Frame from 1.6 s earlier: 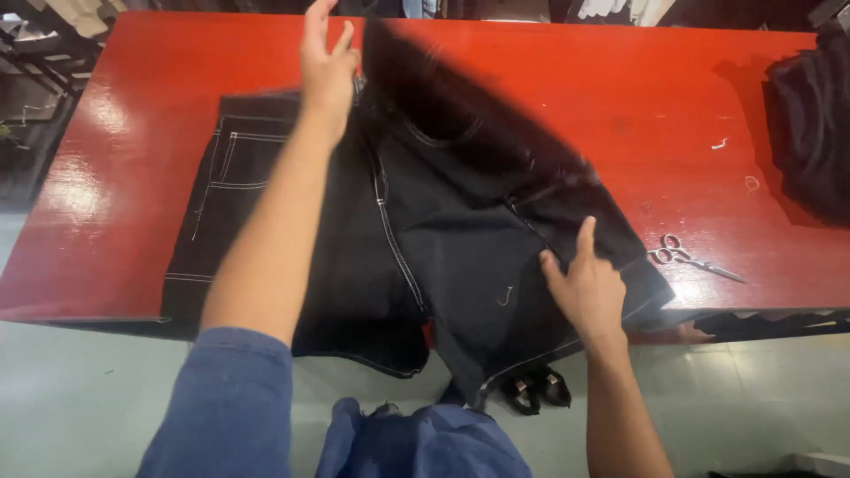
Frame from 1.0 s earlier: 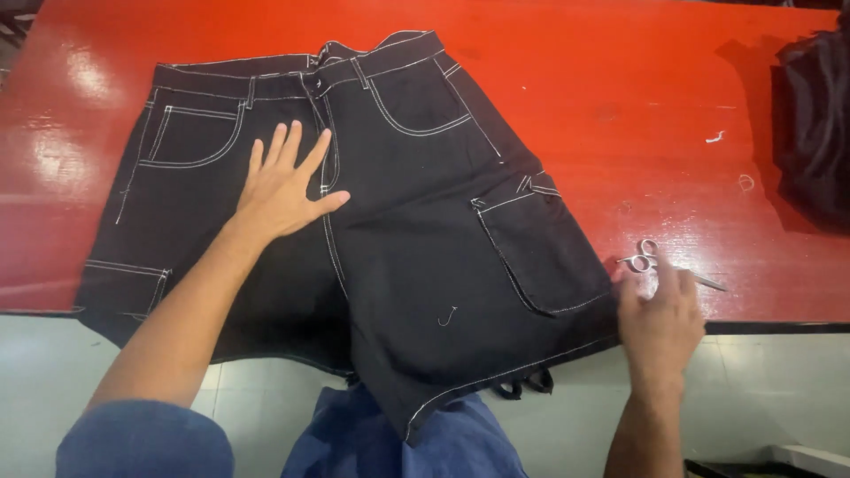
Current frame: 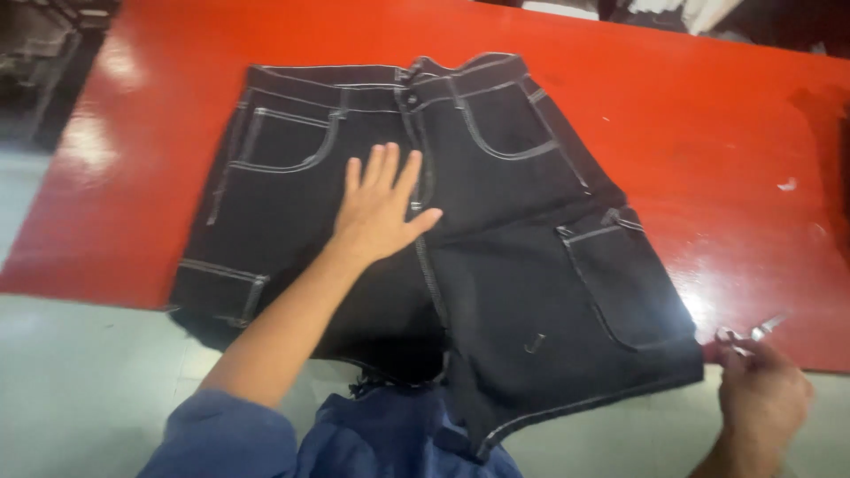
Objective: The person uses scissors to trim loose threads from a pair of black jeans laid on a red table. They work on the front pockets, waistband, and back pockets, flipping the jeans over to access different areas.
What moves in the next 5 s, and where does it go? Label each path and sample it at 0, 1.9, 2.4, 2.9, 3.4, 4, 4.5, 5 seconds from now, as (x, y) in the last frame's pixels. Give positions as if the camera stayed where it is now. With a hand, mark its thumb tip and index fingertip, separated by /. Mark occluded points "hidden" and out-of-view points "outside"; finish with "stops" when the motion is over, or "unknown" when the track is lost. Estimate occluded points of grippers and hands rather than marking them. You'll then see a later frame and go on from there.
black denim shorts with white stitching: (422, 246) (419, 212) stops
silver scissors: (750, 337) (535, 190) (259, 177) (371, 200) (389, 240) (302, 278) (282, 272) (286, 270)
left hand: (437, 214)/(413, 154) (222, 191)/(221, 190) (191, 180)/(190, 185) (63, 335)/(64, 337) (215, 443)/(218, 460) (222, 264)/(218, 271) (174, 275)/(195, 268) (226, 263)/(223, 261)
right hand: (721, 341)/(733, 339) (555, 235)/(559, 204) (308, 191)/(300, 173) (413, 225)/(406, 203) (421, 270)/(416, 241) (346, 302)/(339, 277) (330, 295)/(323, 269) (335, 291)/(328, 266)

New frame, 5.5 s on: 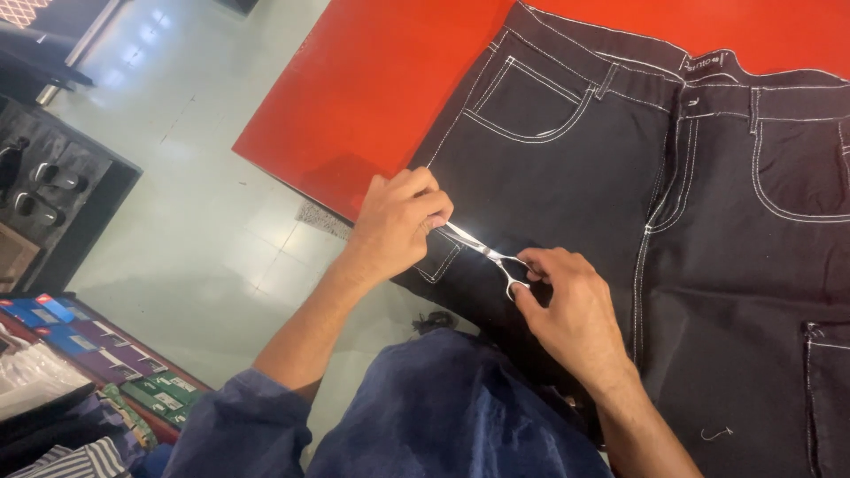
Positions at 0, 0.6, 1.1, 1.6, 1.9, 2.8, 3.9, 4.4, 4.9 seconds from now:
silver scissors: (489, 254) (482, 248) (540, 262) (532, 258) (525, 266) (515, 269) (547, 287) (576, 306) (609, 315)
left hand: (446, 217)/(439, 225) (437, 209)/(428, 228) (351, 345)/(346, 345) (460, 236)/(462, 242) (439, 242)/(453, 248) (467, 231)/(459, 250) (343, 345)/(334, 354) (285, 286)/(293, 301) (574, 92)/(576, 95)
right hand: (516, 291)/(521, 261) (513, 278)/(512, 254) (566, 297)/(571, 269) (554, 291)/(564, 267) (558, 297)/(557, 265) (547, 300)/(545, 270) (573, 325)/(569, 289) (586, 344)/(595, 314) (613, 356)/(630, 325)

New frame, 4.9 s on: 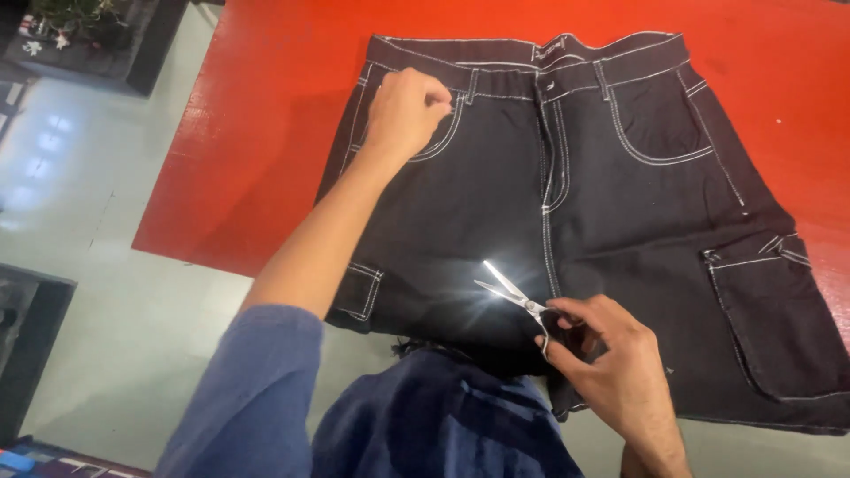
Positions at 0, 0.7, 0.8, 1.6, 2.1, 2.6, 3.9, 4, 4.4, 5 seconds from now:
silver scissors: (527, 304) (550, 144) (532, 124) (492, 100) (683, 158) outside outside outside outside outside
left hand: (443, 108)/(446, 109) (450, 90)/(451, 98) (449, 89)/(449, 97) (444, 86)/(447, 96) (446, 76)/(454, 88) (599, 404)/(608, 414) (657, 410)/(679, 369) (670, 390)/(687, 371) (566, 433)/(553, 440) (613, 342)/(610, 352)
right hand: (541, 342)/(547, 308) (574, 180)/(580, 146) (554, 158)/(564, 129) (531, 110)/(526, 91) (691, 198)/(700, 169) outside outside outside (827, 426)/outside outside

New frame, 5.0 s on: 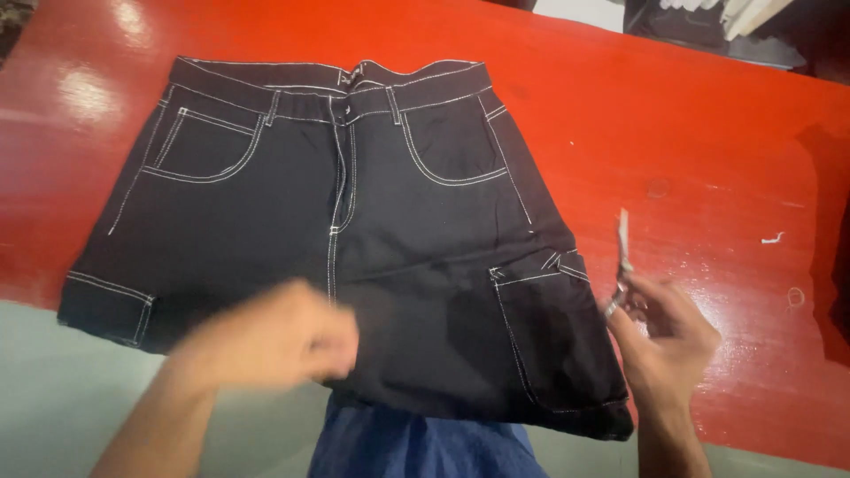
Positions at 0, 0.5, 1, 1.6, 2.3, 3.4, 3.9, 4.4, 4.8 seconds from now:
silver scissors: (623, 270) (565, 117) (547, 83) (527, 100) (534, 90) (539, 85) (526, 105) stops
left hand: (342, 361)/(333, 372) (487, 86)/(491, 75) (482, 78)/(482, 78) (479, 59)/(485, 69) (480, 62)/(488, 71) (479, 93)/(477, 80) (470, 68)/(472, 80) (469, 68)/(475, 82) (474, 52)/(473, 65)
right hand: (611, 299)/(626, 274) (557, 153)/(568, 138) (547, 114)/(556, 95) (541, 130)/(541, 100) (550, 118)/(544, 119) (546, 114)/(547, 90) (546, 131)/(538, 108) (544, 130)/(532, 106) (542, 130)/(529, 110)

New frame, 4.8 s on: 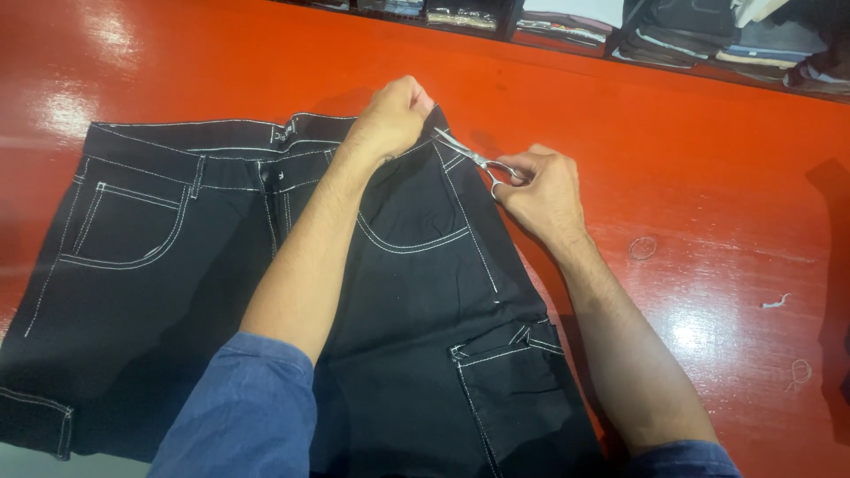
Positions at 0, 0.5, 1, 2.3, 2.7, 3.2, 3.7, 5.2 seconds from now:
silver scissors: (477, 158) (477, 159) (471, 156) (473, 156) (471, 156) (490, 128) (492, 135) (481, 157)
left hand: (420, 100)/(420, 115) (449, 131)/(446, 126) (437, 109)/(431, 118) (427, 121)/(437, 138) (439, 136)/(440, 138) (345, 81)/(372, 72) (423, 151)/(421, 144) (415, 134)/(410, 139)
right hand: (504, 187)/(488, 163) (502, 186)/(488, 161) (495, 177)/(482, 173) (501, 183)/(495, 188) (491, 186)/(485, 163) (504, 166)/(497, 143) (518, 171)/(501, 146) (518, 181)/(495, 168)

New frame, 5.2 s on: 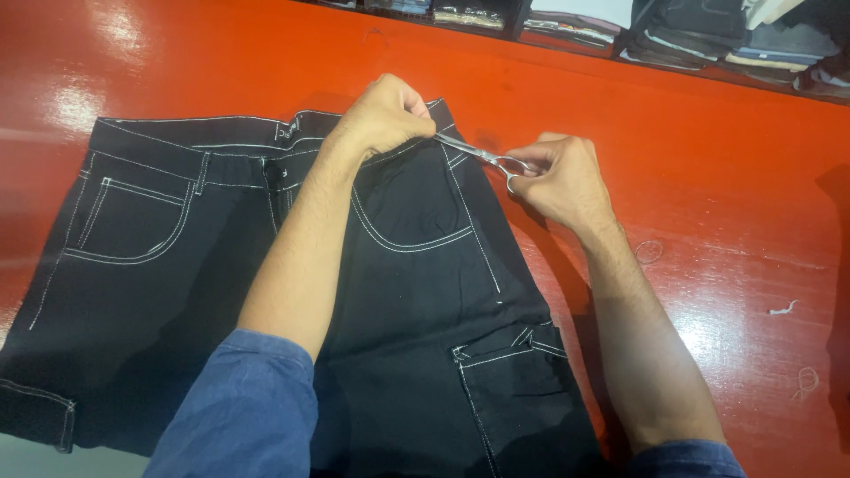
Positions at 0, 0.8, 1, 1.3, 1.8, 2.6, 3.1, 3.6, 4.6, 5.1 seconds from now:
silver scissors: (487, 157) (490, 156) (484, 158) (479, 160) (472, 162) (497, 127) (512, 117) (508, 118) (568, 182) (554, 162)
left hand: (421, 132)/(416, 138) (423, 134)/(425, 138) (421, 131)/(421, 137) (422, 129)/(423, 135) (422, 138)/(426, 143) (417, 90)/(424, 96) outside outside (477, 389)/(479, 373) (486, 322)/(495, 311)
right hand: (524, 182)/(501, 168) (526, 177)/(503, 170) (521, 186)/(500, 172) (514, 189)/(493, 173) (503, 188)/(487, 176) (511, 166)/(501, 143) (520, 158)/(515, 131) (503, 162)/(509, 136) (551, 210)/(546, 200) (538, 201)/(534, 189)

